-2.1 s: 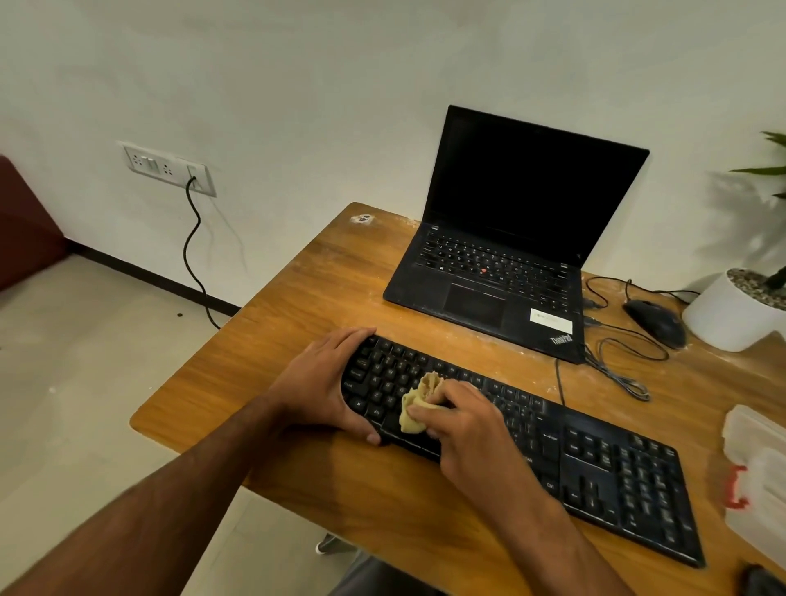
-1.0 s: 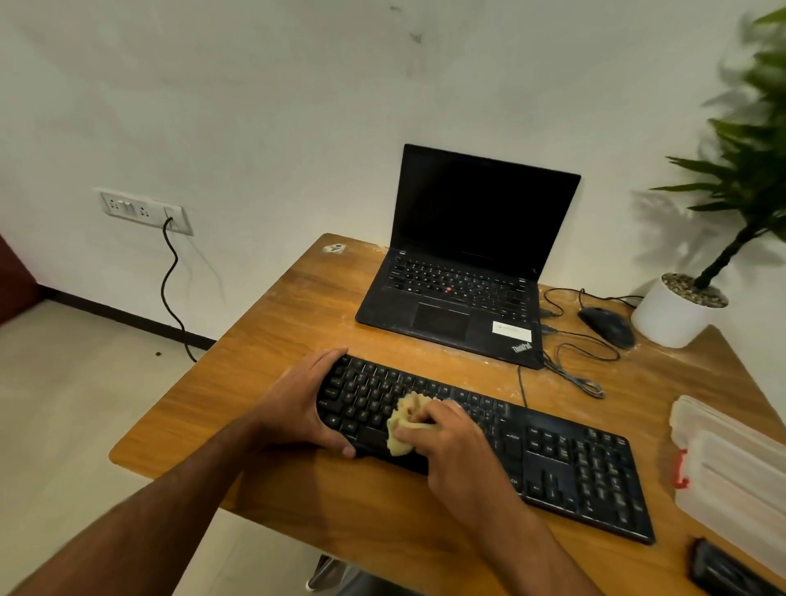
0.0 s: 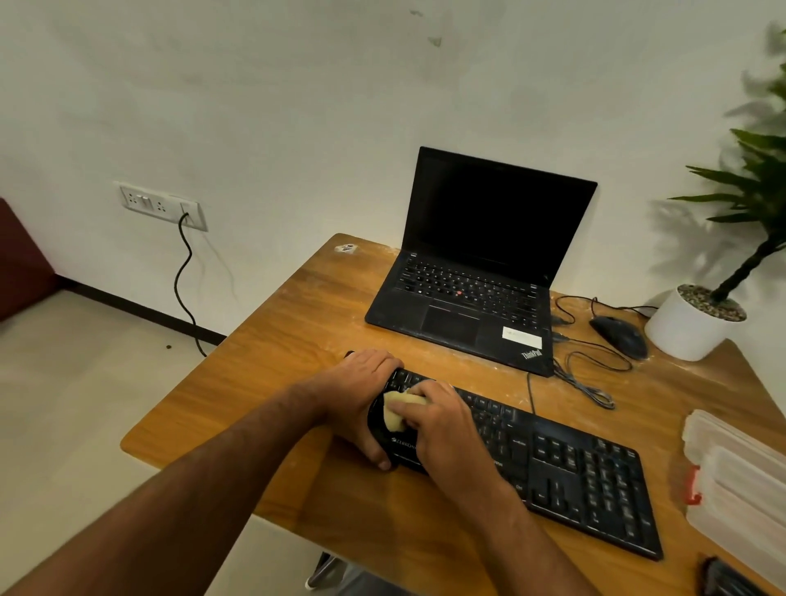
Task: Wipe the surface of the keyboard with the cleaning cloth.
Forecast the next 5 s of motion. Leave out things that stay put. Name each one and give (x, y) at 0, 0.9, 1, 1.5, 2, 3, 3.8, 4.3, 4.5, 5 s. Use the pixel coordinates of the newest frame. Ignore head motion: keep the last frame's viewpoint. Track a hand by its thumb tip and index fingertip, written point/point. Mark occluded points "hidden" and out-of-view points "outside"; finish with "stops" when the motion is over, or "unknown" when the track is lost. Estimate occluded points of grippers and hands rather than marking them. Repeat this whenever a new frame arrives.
pale yellow cleaning cloth: (399, 409) (420, 404) (446, 411) (406, 390) (405, 378) (457, 398) (457, 416) (428, 414) (456, 424) (437, 427)
right hand: (405, 419)/(391, 399) (427, 417)/(406, 392) (456, 424)/(433, 399) (414, 396)/(394, 387) (415, 381)/(391, 373) (473, 412)/(450, 388) (467, 430)/(449, 404) (436, 432)/(415, 404) (461, 437)/(445, 409) (444, 444)/(424, 415)

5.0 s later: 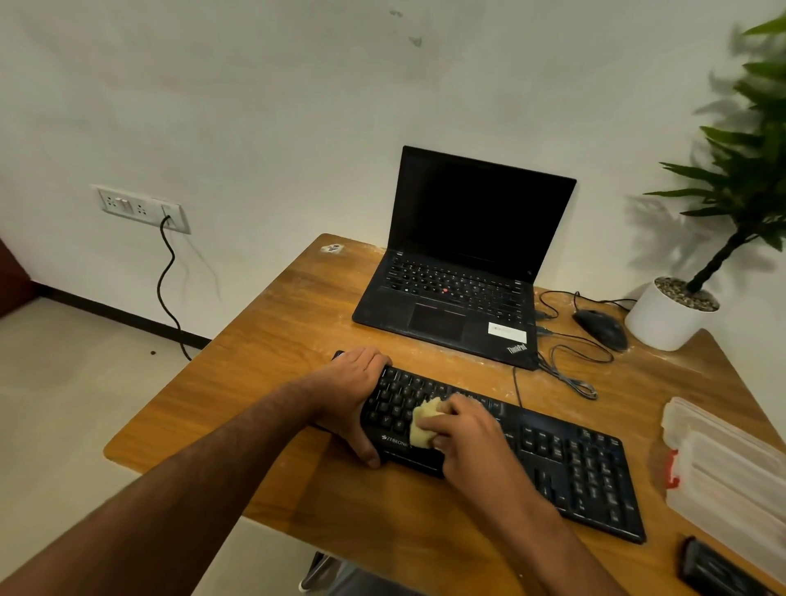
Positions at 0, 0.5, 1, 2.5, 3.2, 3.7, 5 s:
pale yellow cleaning cloth: (425, 423) (390, 424) (391, 438) (426, 420) (427, 405) (442, 405) (463, 403)
left hand: (379, 460)/(393, 365) (378, 461)/(392, 366) (378, 459)/(393, 365) (406, 471)/(416, 376) stops
right hand: (432, 439)/(412, 411) (399, 437)/(379, 416) (395, 454)/(374, 433) (431, 433)/(413, 408) (432, 420)/(412, 400) (450, 415)/(431, 392) (472, 413)/(457, 388)

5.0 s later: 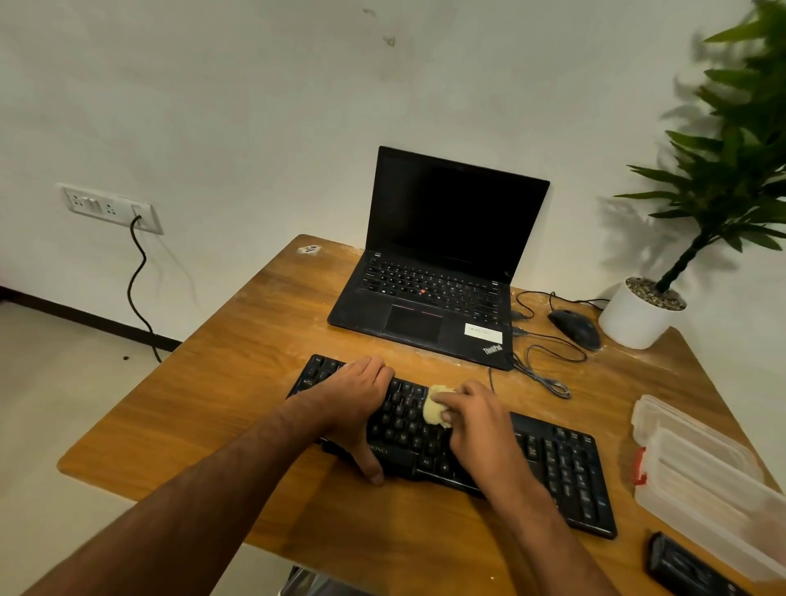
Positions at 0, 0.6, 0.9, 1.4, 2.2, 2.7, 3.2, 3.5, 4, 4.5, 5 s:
pale yellow cleaning cloth: (437, 406) (417, 390) (416, 388) (427, 402) (456, 397) (471, 417) (399, 388) (455, 412) (403, 394) (456, 420) (465, 435)
right hand: (446, 415)/(431, 390) (425, 408)/(411, 385) (427, 393)/(414, 376) (438, 410)/(424, 384) (468, 408)/(457, 379) (482, 426)/(476, 402) (400, 405)/(397, 374) (462, 422)/(452, 397) (405, 407)/(399, 377) (463, 428)/(449, 399) (483, 457)/(451, 429)

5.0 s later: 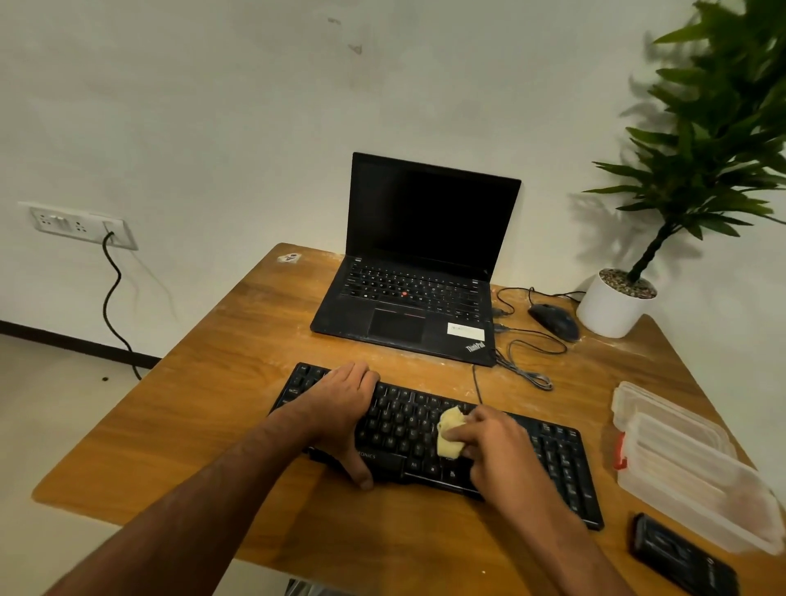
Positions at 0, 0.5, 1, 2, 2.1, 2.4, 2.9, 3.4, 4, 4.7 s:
pale yellow cleaning cloth: (452, 433) (399, 431) (412, 448) (430, 459) (445, 463) (434, 464) (452, 399) (464, 409) (467, 399) (515, 413)
left hand: (371, 478)/(380, 376) (372, 480)/(379, 379) (373, 478)/(379, 375) (372, 481)/(378, 376) (371, 481)/(378, 376) (407, 487)/(409, 387) stops
right hand: (470, 453)/(438, 428) (410, 445)/(383, 423) (415, 468)/(392, 440) (444, 489)/(412, 464) (455, 490)/(426, 465) (435, 488)/(413, 457) (456, 405)/(451, 383) (471, 414)/(471, 404) (470, 409)/(467, 390) (520, 416)/(513, 395)

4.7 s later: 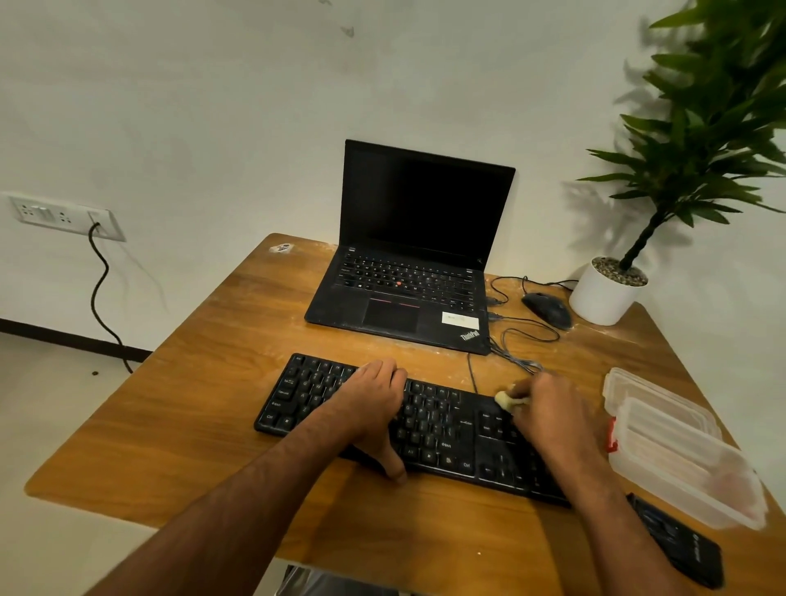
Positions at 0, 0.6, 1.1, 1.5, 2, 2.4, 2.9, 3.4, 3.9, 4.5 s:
pale yellow cleaning cloth: (508, 399) (503, 400) (474, 402) (476, 405) (467, 398) (455, 427) (466, 419) (436, 408) (424, 411) (414, 420)
right hand: (513, 402)/(506, 382) (511, 410)/(498, 391) (484, 417)/(481, 407) (474, 412)/(481, 399) (463, 400)/(462, 391) (458, 434)/(460, 428) (472, 424)/(464, 404) (446, 420)/(431, 395) (436, 427)/(418, 401) (418, 434)/(398, 409)

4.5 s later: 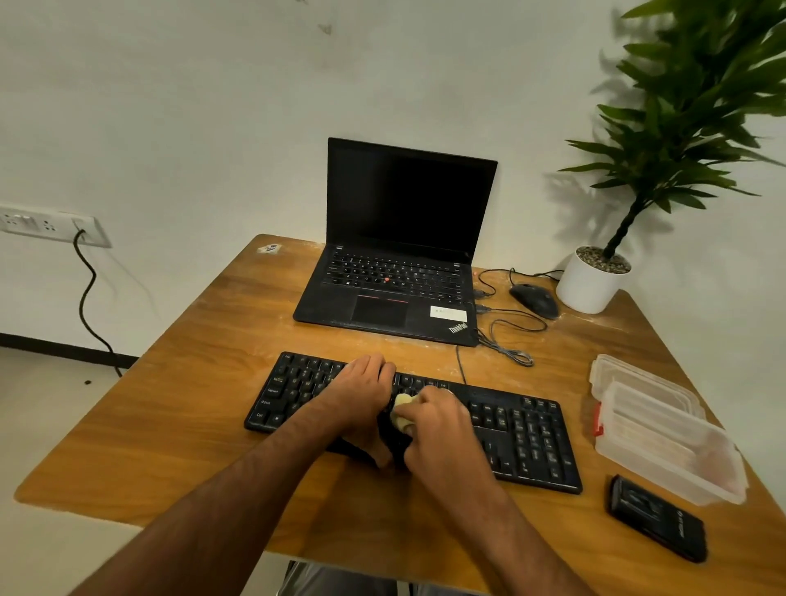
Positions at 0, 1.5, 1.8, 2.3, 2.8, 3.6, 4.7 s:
pale yellow cleaning cloth: (403, 412) (434, 446) (408, 437) (438, 450) (472, 455) (457, 391) (471, 381)
right hand: (407, 425)/(387, 402) (450, 477)/(415, 451) (420, 487)/(397, 465) (442, 519)/(424, 474) (472, 497)/(454, 462) (463, 395)/(453, 381) (474, 389)/(467, 381)

